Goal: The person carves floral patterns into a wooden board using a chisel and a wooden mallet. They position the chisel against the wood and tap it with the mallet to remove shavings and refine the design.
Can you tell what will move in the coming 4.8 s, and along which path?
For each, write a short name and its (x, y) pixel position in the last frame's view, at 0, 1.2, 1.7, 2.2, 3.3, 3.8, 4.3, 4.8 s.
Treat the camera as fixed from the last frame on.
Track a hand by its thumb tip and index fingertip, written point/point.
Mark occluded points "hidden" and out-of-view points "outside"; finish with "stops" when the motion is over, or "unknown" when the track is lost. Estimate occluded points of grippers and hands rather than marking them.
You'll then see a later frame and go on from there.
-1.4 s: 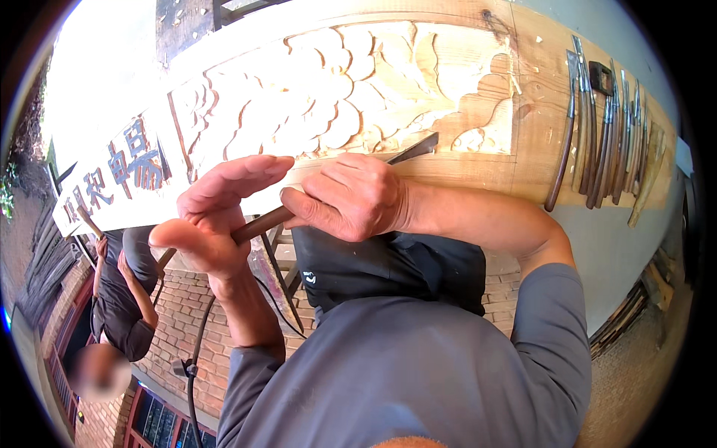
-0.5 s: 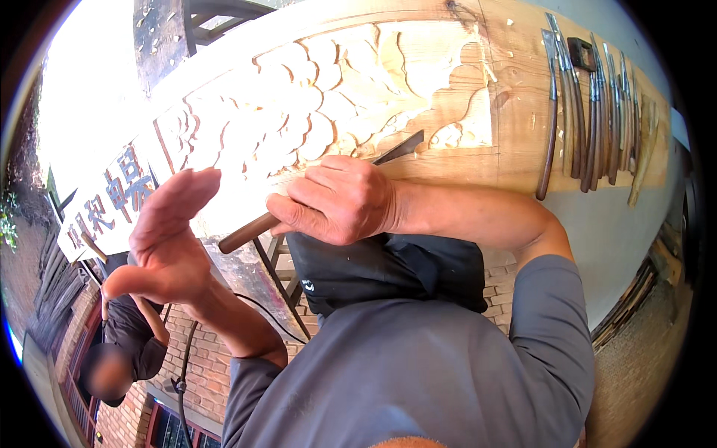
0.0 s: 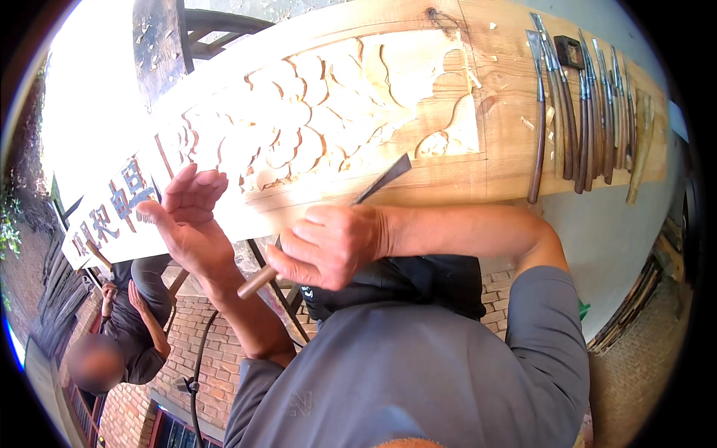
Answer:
wooden-handled flat chisel: (330, 224) (379, 274) (399, 277) (568, 128) (558, 112) stops
left hand: (139, 212)/(191, 170) (308, 250)/(316, 244) (317, 256)/(324, 223) (399, 242)/(393, 223) (450, 207)/(445, 196) (440, 217)/(435, 211) (507, 187)/(543, 158) (522, 186)/(534, 134)
right hand: (283, 264)/(280, 243) (384, 274)/(387, 263) (401, 279)/(410, 278) (563, 185)/(573, 179) (610, 131)/(607, 121) (603, 116)/(597, 103) (561, 110)/(569, 120) (580, 116)/(576, 120)

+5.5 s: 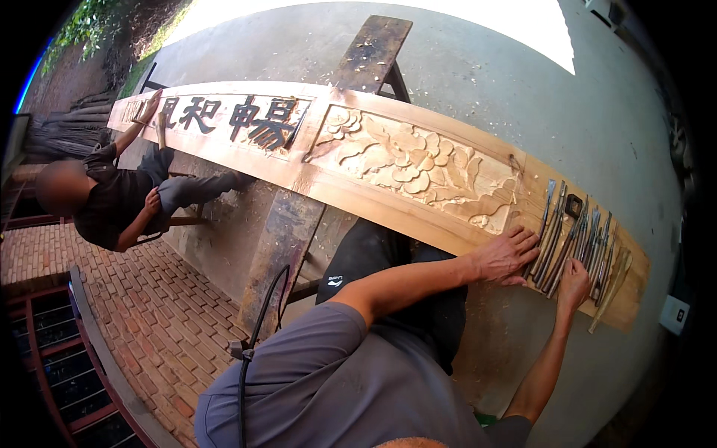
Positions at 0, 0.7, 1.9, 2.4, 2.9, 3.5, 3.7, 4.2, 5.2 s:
wooden mallet: (613, 286) (618, 280) (511, 320) (400, 202) (383, 188) (383, 188) (383, 188) (383, 188) (395, 183)
small dark metal chisel: (295, 130) (292, 126) (265, 128) (327, 156) (341, 162) (383, 122) (380, 125) (411, 139) (377, 28)
left hand: (524, 285)/(537, 248) (292, 132)/(289, 128) (263, 131)/(260, 137) (318, 173)/(327, 179) (325, 185)/(331, 185) (329, 105)/(336, 103) (353, 110)/(349, 108) (413, 121)/(399, 122) (417, 53)/(421, 48)
right hand: (571, 259)/(572, 258) (604, 307)/(607, 308) (489, 318)/(494, 310) (399, 206)/(420, 211) (443, 280)/(455, 277) (432, 269)/(434, 266) (436, 284)/(439, 287) (440, 281)/(443, 282) (374, 251)/(403, 211)

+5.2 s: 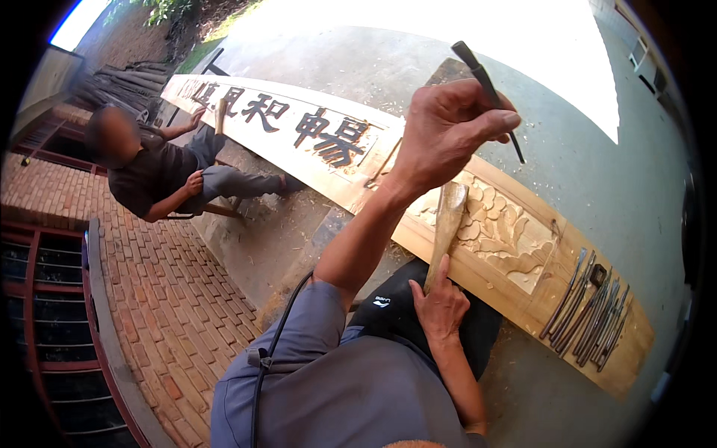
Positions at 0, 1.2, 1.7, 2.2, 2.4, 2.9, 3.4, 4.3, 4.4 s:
wooden mallet: (447, 226) (529, 355) (517, 342) (516, 337) (515, 337) (516, 336) (523, 332) (589, 266) (587, 262)
small dark metal chisel: (491, 95) (517, 199) (540, 209) (542, 209) (542, 212) (543, 211) (560, 224) (559, 236) (560, 235)
left hand: (510, 121)/(512, 116) (523, 205)/(522, 206) (545, 219)/(543, 219) (546, 218)/(547, 218) (546, 220)/(547, 221) (546, 221)/(546, 222) (556, 231)/(557, 227) (551, 240)/(556, 235) (550, 239)/(555, 235)
right hand: (412, 286)/(448, 254) (515, 349)/(518, 341) (504, 337)/(503, 333) (501, 333)/(497, 330) (500, 334)/(497, 329) (501, 333)/(497, 329) (504, 333)/(503, 329) (581, 280)/(608, 247) (580, 282)/(606, 247)

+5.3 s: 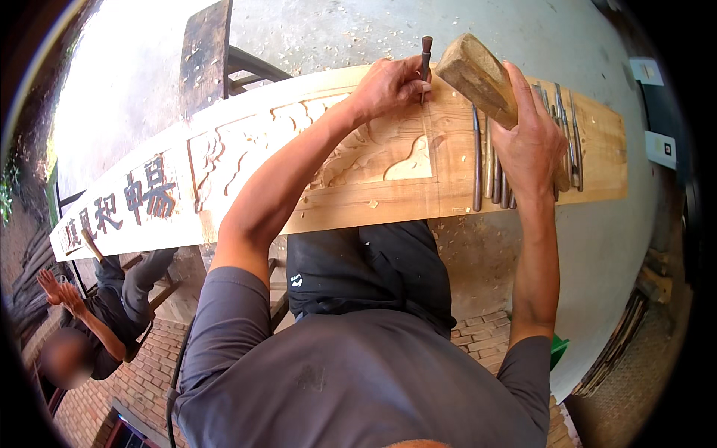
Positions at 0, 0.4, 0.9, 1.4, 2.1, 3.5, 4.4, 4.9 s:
wooden mallet: (491, 94) (495, 85) (503, 74) (550, 74) (486, 88) (568, 78) (500, 91) (530, 80)
small dark metal chisel: (425, 67) (429, 80) (420, 70) (425, 74) (435, 91) (427, 78) (426, 80) (422, 80)
left hand: (427, 84)/(427, 77) (425, 93)/(425, 89) (425, 88)/(423, 83) (426, 88)/(427, 86) (428, 101)/(428, 96) (425, 98)/(425, 96) stops
right hand: (501, 113)/(506, 62) (507, 101)/(511, 48) (505, 93)/(519, 48) (519, 84)/(539, 48) (503, 112)/(502, 61) (522, 84)/(541, 62) (504, 109)/(506, 62) (517, 95)/(531, 56)

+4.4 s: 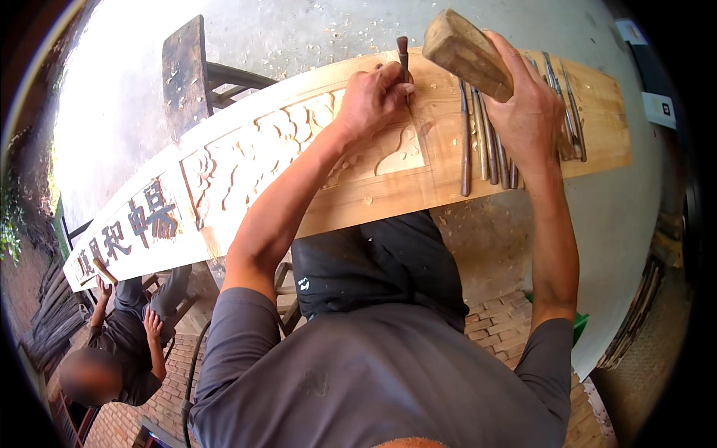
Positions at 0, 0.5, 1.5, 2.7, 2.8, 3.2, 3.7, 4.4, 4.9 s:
wooden mallet: (482, 67) (510, 51) (543, 47) (480, 78) (492, 72) (558, 71) (502, 67) (490, 86) (524, 122)
small dark metal chisel: (404, 67) (400, 68) (404, 71) (421, 92) (411, 79) (412, 79) (413, 82) (412, 84) (320, 84)
left hand: (406, 88)/(407, 85) (408, 86)/(402, 86) (408, 89)/(408, 89) (402, 104)/(412, 97) (402, 100)/(409, 89) (408, 99)/(405, 96) (404, 104)/(410, 96) (412, 104)/(407, 102) (345, 89)/(349, 89)
right hand: (489, 85)/(483, 35) (500, 68)/(507, 25) (518, 58)/(533, 28) (495, 94)/(485, 43) (502, 85)/(500, 33) (508, 76)/(515, 53) (489, 90)/(494, 37) (501, 100)/(501, 50) (499, 150)/(513, 120)

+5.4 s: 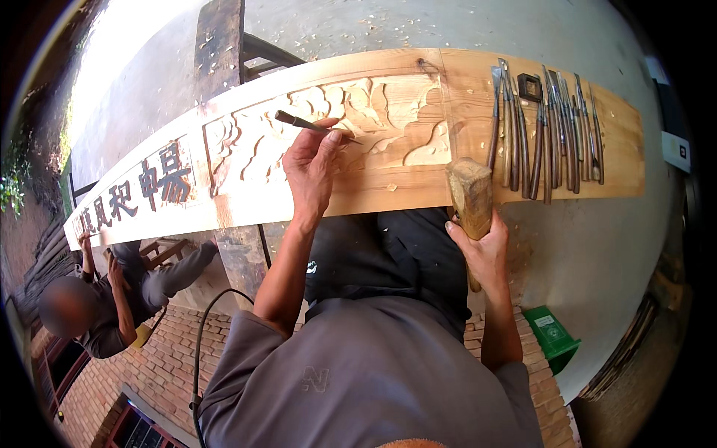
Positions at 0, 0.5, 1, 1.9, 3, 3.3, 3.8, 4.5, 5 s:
wooden mallet: (472, 207) (451, 205) (452, 205) (434, 162) (407, 162) (398, 147) (394, 145) (404, 149) (410, 151)
small dark metal chisel: (316, 128) (329, 162) (334, 168) (357, 160) (365, 171) (335, 155) (339, 154) (368, 170) (370, 173)
left hand: (334, 132)/(336, 122) (346, 166)/(348, 155) (349, 169)/(351, 164) (349, 177)/(359, 161) (359, 167)/(356, 159) (349, 156)/(348, 150) (353, 156)/(350, 151) (362, 167)/(364, 169) (368, 164)/(366, 159)
right hand: (450, 223)/(464, 204) (434, 224)/(449, 200) (434, 225)/(451, 198) (443, 175)/(453, 120) (412, 149)/(359, 119) (412, 145)/(363, 103) (405, 139)/(359, 98) (412, 137)/(352, 124) (418, 137)/(356, 113)

